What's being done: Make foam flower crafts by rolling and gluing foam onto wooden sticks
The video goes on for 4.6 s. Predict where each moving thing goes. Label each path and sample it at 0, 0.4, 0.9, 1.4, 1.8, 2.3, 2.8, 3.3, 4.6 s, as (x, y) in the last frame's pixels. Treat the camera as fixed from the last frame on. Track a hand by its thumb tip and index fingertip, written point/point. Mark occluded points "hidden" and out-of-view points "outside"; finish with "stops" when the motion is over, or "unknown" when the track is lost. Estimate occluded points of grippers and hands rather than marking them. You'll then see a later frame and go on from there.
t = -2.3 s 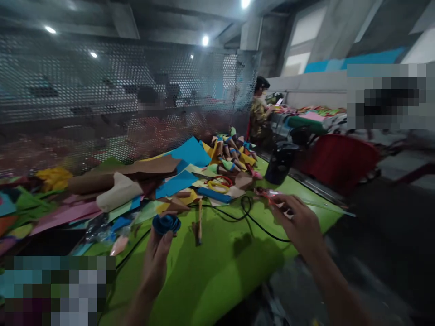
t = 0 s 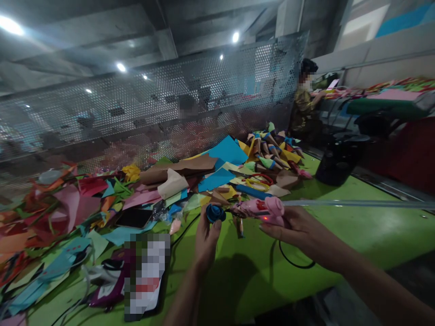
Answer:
pink hot glue gun: (266, 209) (265, 210) (263, 211) (262, 211) (262, 211) (264, 212) (288, 198) (339, 194) (329, 205)
right hand: (258, 224)/(265, 232) (257, 225)/(263, 233) (256, 226)/(261, 233) (254, 226)/(263, 236) (255, 226)/(258, 231) (257, 227)/(261, 233) (276, 214)/(285, 225) (325, 195)/(334, 207) (236, 227)/(228, 227)

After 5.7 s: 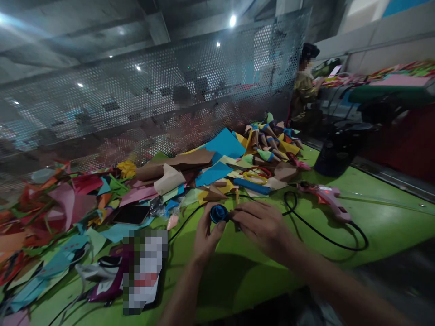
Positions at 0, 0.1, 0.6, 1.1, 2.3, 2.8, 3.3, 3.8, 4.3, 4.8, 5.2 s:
yellow pencil-like wooden stick: (237, 198) (237, 198) (237, 198) (237, 198) (237, 198) (237, 198) (237, 198) (237, 198) (262, 197) (263, 209) (257, 213)
left hand: (224, 219)/(223, 210) (224, 218)/(224, 210) (227, 219)/(228, 217) (226, 220)/(227, 221) (230, 219)/(231, 213) (230, 219)/(232, 214) (228, 220)/(228, 218) (224, 218)/(225, 213) (219, 215)/(222, 211) (221, 214)/(223, 211) (222, 215)/(226, 210)
right hand: (238, 215)/(230, 218) (237, 216)/(231, 220) (234, 218)/(234, 224) (235, 219)/(234, 224) (240, 223)/(236, 228) (258, 214)/(249, 215) (273, 218)/(268, 219) (252, 206)/(240, 208) (256, 199)/(251, 200) (258, 214)/(258, 212) (250, 217)/(248, 217)

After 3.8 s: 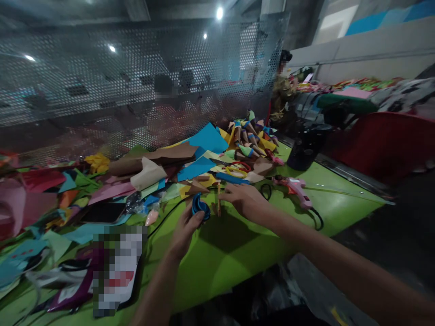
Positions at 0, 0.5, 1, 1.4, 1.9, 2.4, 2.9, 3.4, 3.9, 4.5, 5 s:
yellow pencil-like wooden stick: (219, 200) (241, 187) (242, 196) (236, 201) (236, 205) (239, 201) (235, 204) (232, 209) (233, 200) (242, 194) (239, 196)
right hand: (232, 198)/(221, 201) (234, 191)/(230, 191) (235, 203)/(234, 201) (227, 207)/(225, 206) (227, 209)/(224, 211) (229, 207)/(226, 205) (225, 209)/(220, 210) (223, 212)/(216, 213) (225, 205)/(221, 205) (234, 198)/(233, 199) (231, 201)/(228, 201)

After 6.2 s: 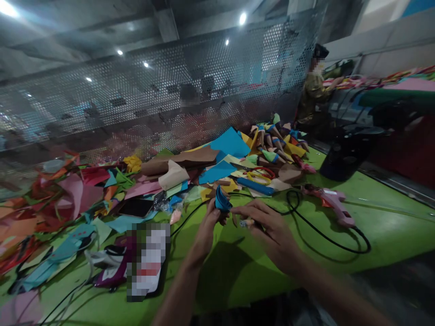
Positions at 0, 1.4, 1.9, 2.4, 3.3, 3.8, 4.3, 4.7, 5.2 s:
yellow pencil-like wooden stick: (249, 222) (239, 248) (243, 243) (239, 248) (243, 249) (251, 240) (253, 236) (254, 232) (254, 232)
right hand: (249, 220)/(231, 213) (243, 240)/(222, 215) (244, 235)/(224, 216) (243, 240)/(221, 215) (248, 239)/(227, 218) (252, 234)/(237, 225) (262, 233)/(242, 230) (335, 204)/(338, 199) (340, 206)/(340, 200)

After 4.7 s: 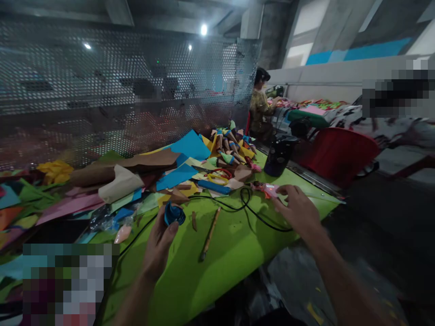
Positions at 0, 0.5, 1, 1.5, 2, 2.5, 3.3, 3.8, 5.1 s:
pink hot glue gun: (271, 191) (274, 188) (257, 196) (224, 211) (221, 211) (220, 214) stops

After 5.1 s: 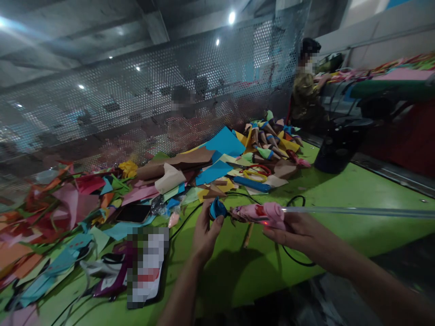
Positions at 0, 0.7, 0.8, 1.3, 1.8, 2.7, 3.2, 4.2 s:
pink hot glue gun: (266, 214) (267, 213) (267, 214) (267, 215) (265, 214) (268, 212) (298, 194) (305, 193)
right hand: (261, 230)/(265, 238) (262, 230)/(259, 235) (262, 230)/(258, 234) (262, 231)/(252, 228) (259, 228)/(257, 233) (262, 228)/(259, 233) (291, 206)/(295, 218) (282, 197)/(280, 198)

